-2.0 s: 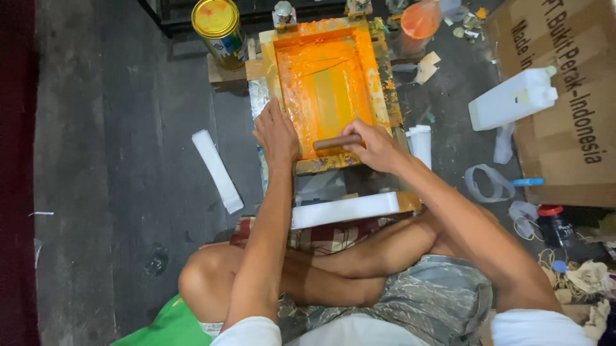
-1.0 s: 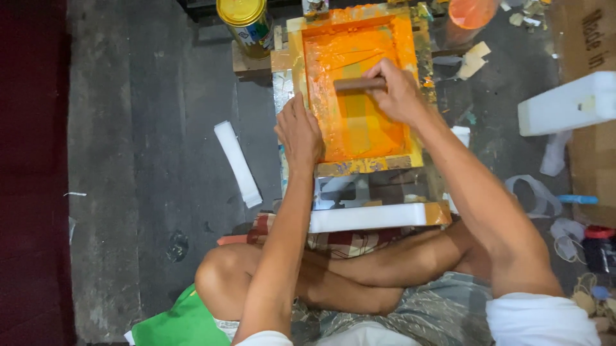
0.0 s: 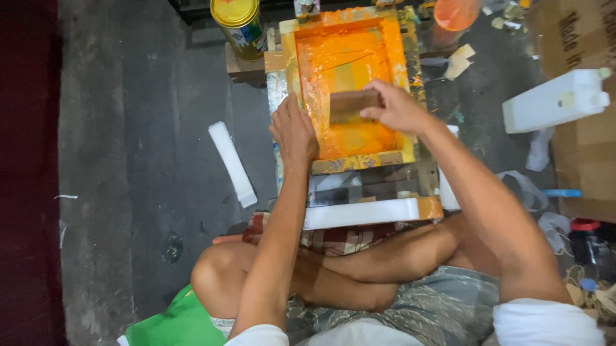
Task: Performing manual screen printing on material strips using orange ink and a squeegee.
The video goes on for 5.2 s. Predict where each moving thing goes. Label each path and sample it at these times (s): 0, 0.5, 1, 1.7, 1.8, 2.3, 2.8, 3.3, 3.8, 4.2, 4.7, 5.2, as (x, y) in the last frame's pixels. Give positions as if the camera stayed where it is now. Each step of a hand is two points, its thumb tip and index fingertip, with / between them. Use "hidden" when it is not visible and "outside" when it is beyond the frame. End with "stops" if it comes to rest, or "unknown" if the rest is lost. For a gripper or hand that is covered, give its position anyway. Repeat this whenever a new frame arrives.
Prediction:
brown wooden squeegee: (354, 106) (353, 82) (360, 145) (352, 62) (352, 69) (362, 144) (358, 105) (353, 75) (361, 142) (356, 108) (355, 81) (360, 145)
right hand: (363, 117)/(361, 98) (365, 86)/(362, 77) (372, 151)/(368, 138) (361, 71)/(361, 57) (361, 78)/(359, 64) (373, 150)/(369, 137) (367, 117)/(364, 97) (362, 82)/(359, 70) (373, 150)/(369, 136) (365, 119)/(363, 97) (366, 86)/(367, 75) (373, 152)/(371, 138)

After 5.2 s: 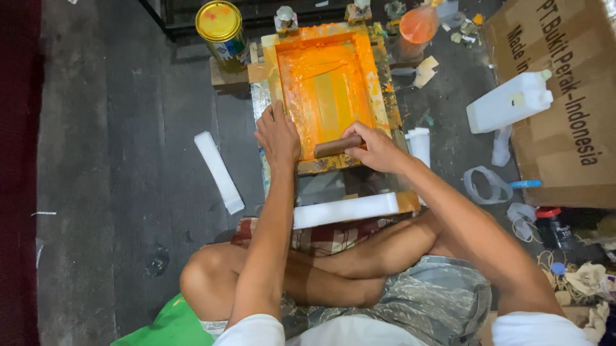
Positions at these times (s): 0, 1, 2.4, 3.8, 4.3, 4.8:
brown wooden squeegee: (338, 146) (332, 116) (327, 111) (326, 111) (332, 138) (335, 138)
left hand: (287, 117)/(281, 103) (290, 117)/(281, 98) (307, 112)/(311, 104) (307, 111)/(313, 104) (319, 153)/(311, 136) (320, 150)/(314, 137)
right hand: (349, 152)/(347, 139) (342, 123)/(338, 109) (344, 112)/(341, 104) (342, 112)/(338, 105) (345, 148)/(351, 123) (344, 140)/(354, 131)

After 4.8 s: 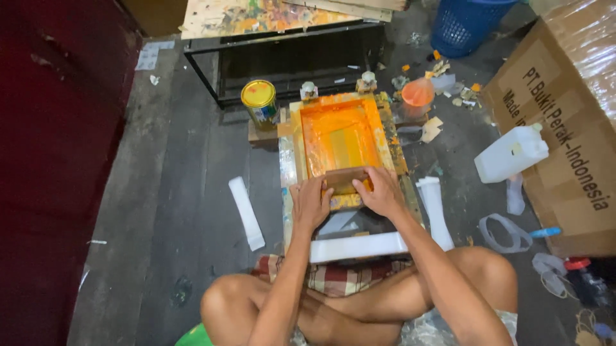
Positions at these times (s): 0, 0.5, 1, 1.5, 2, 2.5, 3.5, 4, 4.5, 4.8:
brown wooden squeegee: (346, 180) (344, 179) (344, 178) (345, 172) (342, 158) (342, 157) (337, 131) (343, 163) (343, 168) (338, 139)
left hand: (331, 189)/(326, 178) (330, 188)/(324, 178) (327, 188)/(323, 180) (327, 185)/(323, 178) (327, 173)/(322, 167) (322, 162)/(326, 155) (321, 146)/(316, 125) (323, 169)/(328, 159) (327, 182)/(319, 155) (324, 150)/(316, 128)
right hand: (353, 180)/(363, 173) (352, 181)/(362, 176) (353, 180)/(369, 186) (359, 174)/(368, 176) (354, 166)/(358, 148) (356, 156)/(356, 149) (351, 140)/(350, 118) (358, 162)/(355, 157) (359, 178)/(357, 150) (355, 147)/(355, 120)

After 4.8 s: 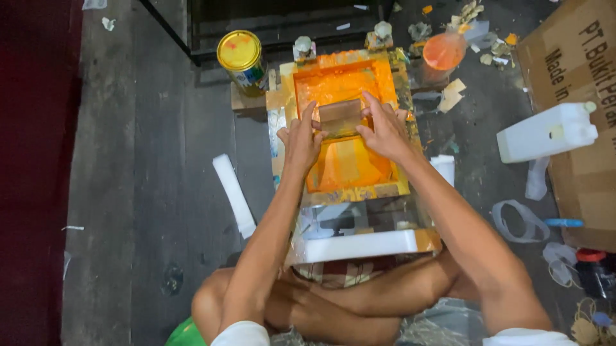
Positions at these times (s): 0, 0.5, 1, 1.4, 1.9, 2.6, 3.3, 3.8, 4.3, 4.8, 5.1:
brown wooden squeegee: (341, 117) (342, 134) (347, 158) (339, 116) (343, 128) (343, 138) (347, 141) (357, 170) (402, 141) stops
orange-inked wooden screen frame: (344, 125) (344, 125) (344, 125) (344, 125) (344, 125) (344, 125) (344, 125) (344, 125) (344, 125) (345, 124) (350, 106)
left hand: (324, 132)/(314, 103) (322, 137)/(329, 129) (330, 172)/(323, 145) (322, 131)/(311, 101) (319, 131)/(327, 120) (321, 154)/(316, 121) (324, 144)/(330, 136) (343, 180)/(326, 153) (338, 166)/(314, 144) (297, 198)/(282, 172) (293, 168)/(256, 139)
right hand: (360, 128)/(362, 95) (359, 134)/(354, 130) (365, 168)/(364, 141) (357, 126)/(361, 93) (360, 128)/(353, 121) (366, 150)/(366, 115) (368, 138)/(358, 137) (365, 177)/(368, 171) (401, 158)/(418, 158) (357, 217)/(360, 214) (358, 205)/(355, 194)

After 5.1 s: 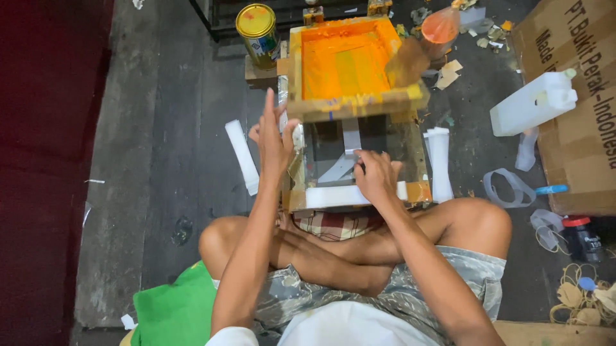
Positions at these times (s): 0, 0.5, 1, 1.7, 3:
orange-inked wooden screen frame: (352, 67) (354, 59) (353, 91) (344, 89) (344, 89)
translucent white strip: (351, 135) (350, 133) (369, 158) (213, 122) (246, 154)
left hand: (300, 118)/(269, 90) (296, 101)/(268, 72) (311, 162)/(293, 126) (224, 169)/(227, 168) (241, 156)/(236, 153)
right hand: (357, 166)/(354, 156) (371, 161)/(369, 162) (410, 145)/(409, 143) (234, 131)/(224, 126) (255, 159)/(254, 144)

